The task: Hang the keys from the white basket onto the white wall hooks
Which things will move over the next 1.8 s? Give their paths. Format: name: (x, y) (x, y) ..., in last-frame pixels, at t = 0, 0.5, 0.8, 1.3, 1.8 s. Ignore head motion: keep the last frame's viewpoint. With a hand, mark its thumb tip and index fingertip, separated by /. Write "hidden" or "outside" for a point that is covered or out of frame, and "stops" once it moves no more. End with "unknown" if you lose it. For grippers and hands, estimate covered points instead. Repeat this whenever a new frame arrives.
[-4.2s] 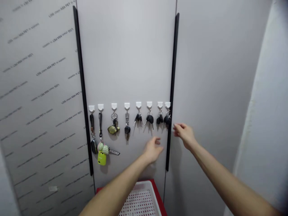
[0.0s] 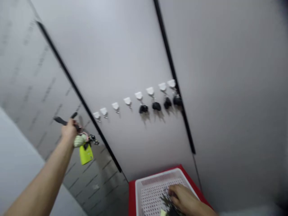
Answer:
bunch of small black keys: (144, 110) (142, 110) (140, 103) (151, 164) hidden
right hand: (173, 196)/(169, 198) (143, 113)/(146, 106) (139, 104)/(140, 105) (152, 156)/(151, 156) (166, 96)/(167, 92)

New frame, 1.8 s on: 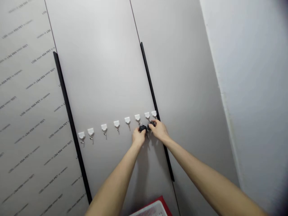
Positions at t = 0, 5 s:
left hand: (144, 130)/(143, 130) outside
right hand: (150, 123)/(151, 120) outside

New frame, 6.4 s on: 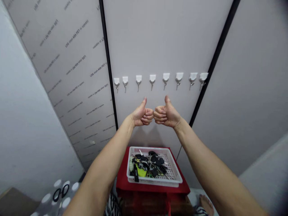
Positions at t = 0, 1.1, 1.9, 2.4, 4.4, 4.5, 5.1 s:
strap keychain with neon green tag: (139, 169) (139, 169) (140, 164) (134, 135) (115, 120) (116, 120) (119, 121)
left hand: (146, 99)/(145, 114) (136, 160)/(138, 153) (145, 145)/(146, 146) (135, 115)/(135, 115) (116, 101)/(117, 100) (114, 103)/(115, 101) (136, 162)/(139, 157)
right hand: (167, 96)/(166, 113) (148, 156)/(147, 158) (151, 138)/(151, 135) (132, 104)/(134, 101) (118, 89)/(115, 88) (124, 100)/(121, 97) (145, 166)/(144, 160)

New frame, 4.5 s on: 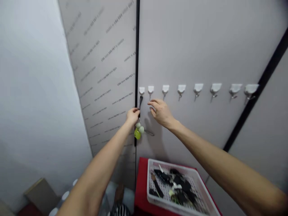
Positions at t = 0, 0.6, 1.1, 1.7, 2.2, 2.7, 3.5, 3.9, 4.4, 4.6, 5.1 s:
black car fob with brown braided strap: (159, 179) (159, 179) (159, 179) (162, 165) (164, 168) (160, 137) (152, 115) (157, 121) stops
left hand: (139, 111)/(139, 109) (158, 180)/(161, 174) (166, 188)/(162, 179) (163, 165)/(163, 166) (170, 160)/(171, 161) (163, 130)/(164, 130) (151, 121)/(151, 116) (177, 191)/(175, 180) (165, 178)/(167, 174) (162, 175)/(164, 172) (162, 176)/(168, 169)
right hand: (151, 109)/(147, 105) (169, 187)/(167, 179) (186, 186)/(177, 181) (170, 166)/(167, 166) (177, 166)/(172, 164) (160, 122)/(158, 121) (156, 113)/(155, 114) (188, 188)/(182, 180) (185, 179)/(180, 177) (186, 171)/(183, 168) (187, 179)/(181, 174)

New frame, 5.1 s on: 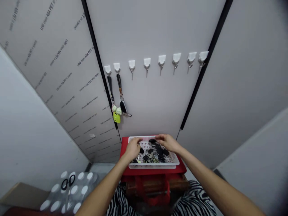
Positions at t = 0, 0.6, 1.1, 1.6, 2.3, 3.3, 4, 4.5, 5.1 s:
key ring with brass bells: (150, 158) (150, 158) (149, 157) (145, 146) (133, 87) stops
pair of black-headed keys: (153, 141) (153, 141) (153, 141) (153, 141) (153, 141) (153, 141) (149, 144) (147, 136) (145, 132)
left hand: (138, 146)/(143, 140) (147, 157)/(151, 153) (145, 149)/(145, 151) (146, 140)/(146, 141) (131, 77)/(131, 75) (139, 151)/(141, 149) (143, 149)/(144, 148) (145, 139)/(146, 139) (146, 125)/(146, 126)
right hand: (156, 143)/(153, 141) (160, 149)/(157, 147) (161, 159)/(158, 156) (149, 142)/(147, 143) (136, 75)/(136, 77) (152, 148)/(150, 147) (152, 146)/(149, 142) (150, 136)/(150, 137) (147, 128)/(145, 129)

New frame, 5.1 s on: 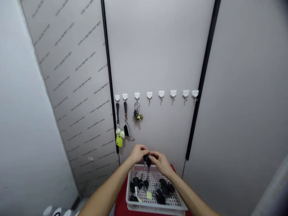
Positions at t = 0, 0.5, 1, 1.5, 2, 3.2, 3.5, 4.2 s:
bunch of small black keys: (144, 184) (144, 184) (144, 184) (144, 184) (142, 183) (150, 157) (153, 145) (163, 105)
pair of black-headed keys: (147, 160) (148, 125) (150, 108) (150, 111) (150, 111) (150, 111) (150, 111) hidden
left hand: (148, 152)/(148, 153) (150, 115)/(150, 118) (148, 101)/(149, 100) (142, 149)/(143, 146) (138, 184)/(140, 186) (149, 151)/(150, 154) (153, 137)/(154, 140) (161, 102)/(162, 100)
right hand: (150, 156)/(147, 156) (151, 118)/(150, 119) (151, 101)/(151, 104) (149, 145)/(147, 144) (145, 186)/(144, 185) (151, 153)/(150, 155) (155, 139)/(154, 141) (164, 99)/(162, 102)

